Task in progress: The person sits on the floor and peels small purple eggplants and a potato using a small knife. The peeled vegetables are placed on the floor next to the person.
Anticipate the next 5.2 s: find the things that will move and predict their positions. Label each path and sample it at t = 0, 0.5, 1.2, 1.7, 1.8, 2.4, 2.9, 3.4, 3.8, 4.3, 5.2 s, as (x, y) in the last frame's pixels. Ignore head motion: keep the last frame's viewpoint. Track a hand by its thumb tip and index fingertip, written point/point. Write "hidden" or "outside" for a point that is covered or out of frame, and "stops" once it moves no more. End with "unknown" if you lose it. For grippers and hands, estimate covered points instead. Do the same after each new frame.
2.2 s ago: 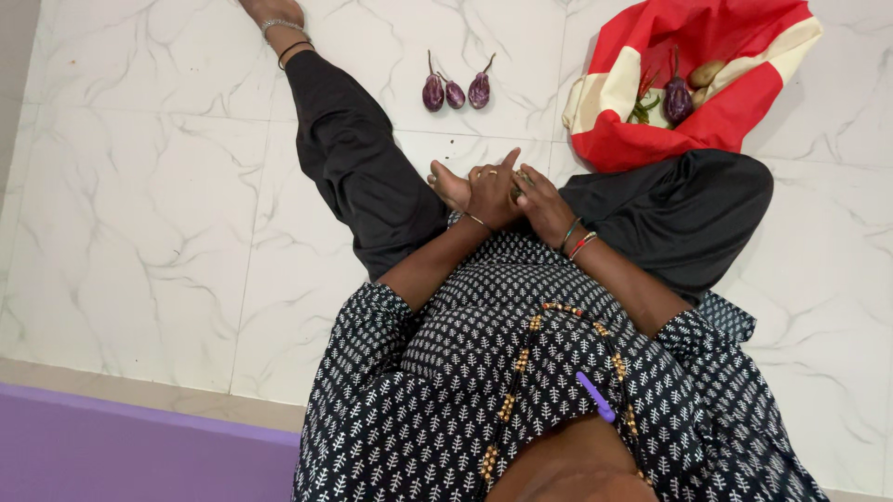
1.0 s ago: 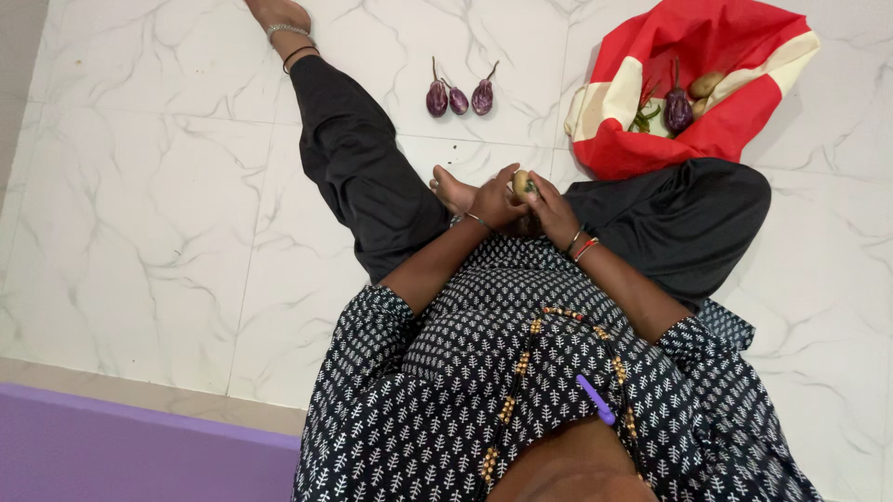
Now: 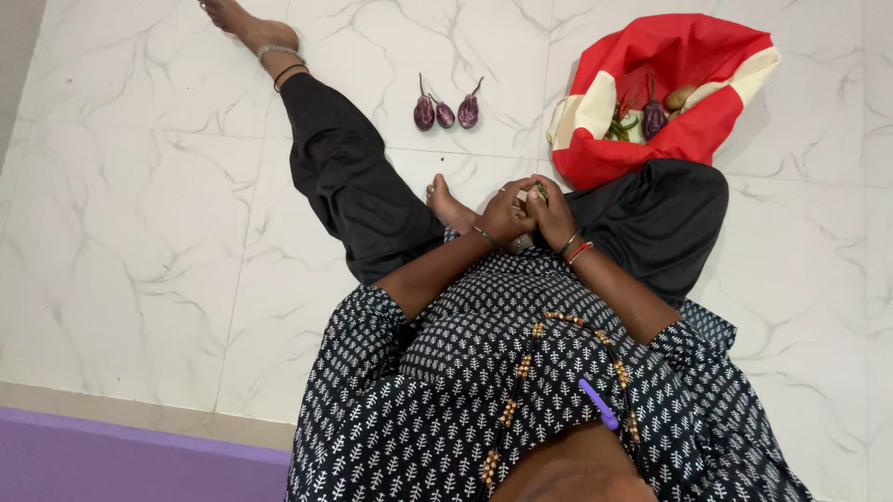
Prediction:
left hand: (536, 217)/(532, 179) (533, 216)/(535, 163) (517, 215)/(502, 214) (525, 202)/(518, 197) (524, 203)/(516, 195) (521, 207)/(518, 177) (523, 204)/(509, 178) (518, 208)/(521, 165) (523, 211)/(516, 166) (532, 212)/(522, 168) (538, 205)/(525, 171)
right hand: (532, 192)/(534, 176) (521, 199)/(531, 179) (519, 207)/(529, 177) (523, 214)/(517, 183) (521, 215)/(517, 182) (528, 196)/(523, 166) (528, 197)/(523, 170) (534, 191)/(525, 161) (534, 188)/(524, 160) (528, 193)/(527, 161) (531, 179)/(534, 162)

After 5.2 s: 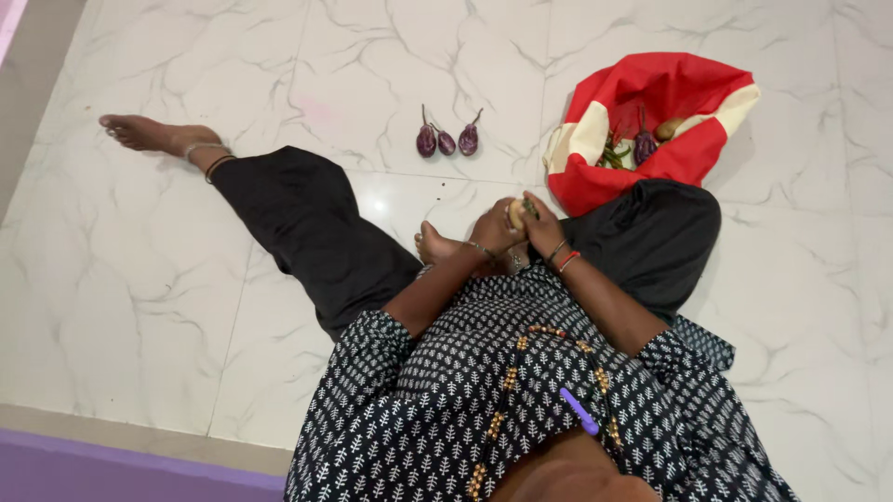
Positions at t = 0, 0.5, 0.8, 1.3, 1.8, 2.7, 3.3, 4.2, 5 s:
small yellow-brown potato: (518, 213) (502, 219) (500, 214) (503, 219) (512, 223) (506, 222) (499, 216) (505, 220) (508, 217)
left hand: (527, 232)/(515, 200) (506, 233)/(495, 216) (506, 228)/(494, 212) (511, 222)/(503, 211) (524, 238)/(511, 205) (513, 236)/(509, 212) (510, 227)/(497, 200) (511, 232)/(497, 203) (515, 235)/(500, 208)
right hand: (521, 208)/(524, 191) (505, 224)/(511, 204) (501, 224)/(512, 201) (508, 216)/(508, 202) (515, 204)/(509, 200) (501, 223)/(504, 205) (493, 227)/(499, 198) (509, 212)/(511, 205) (503, 214)/(505, 205)

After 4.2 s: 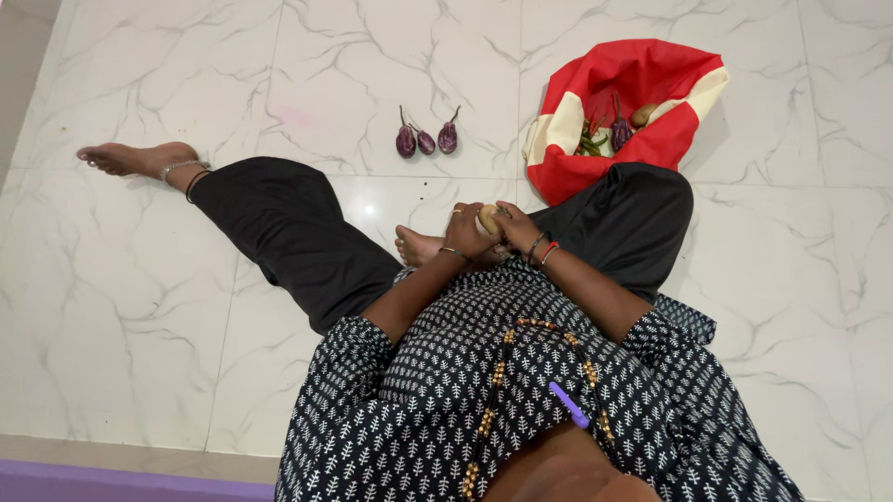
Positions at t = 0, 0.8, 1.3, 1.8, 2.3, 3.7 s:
left hand: (496, 231)/(481, 203) (501, 234)/(485, 207) (501, 233)/(486, 208) (505, 241)/(494, 204) (509, 241)/(502, 208) (502, 238)/(505, 213)
right hand: (494, 211)/(495, 204) (488, 214)/(490, 205) (491, 211)/(493, 200) (497, 201)/(496, 198) (505, 200)/(499, 200) (511, 191)/(492, 213)

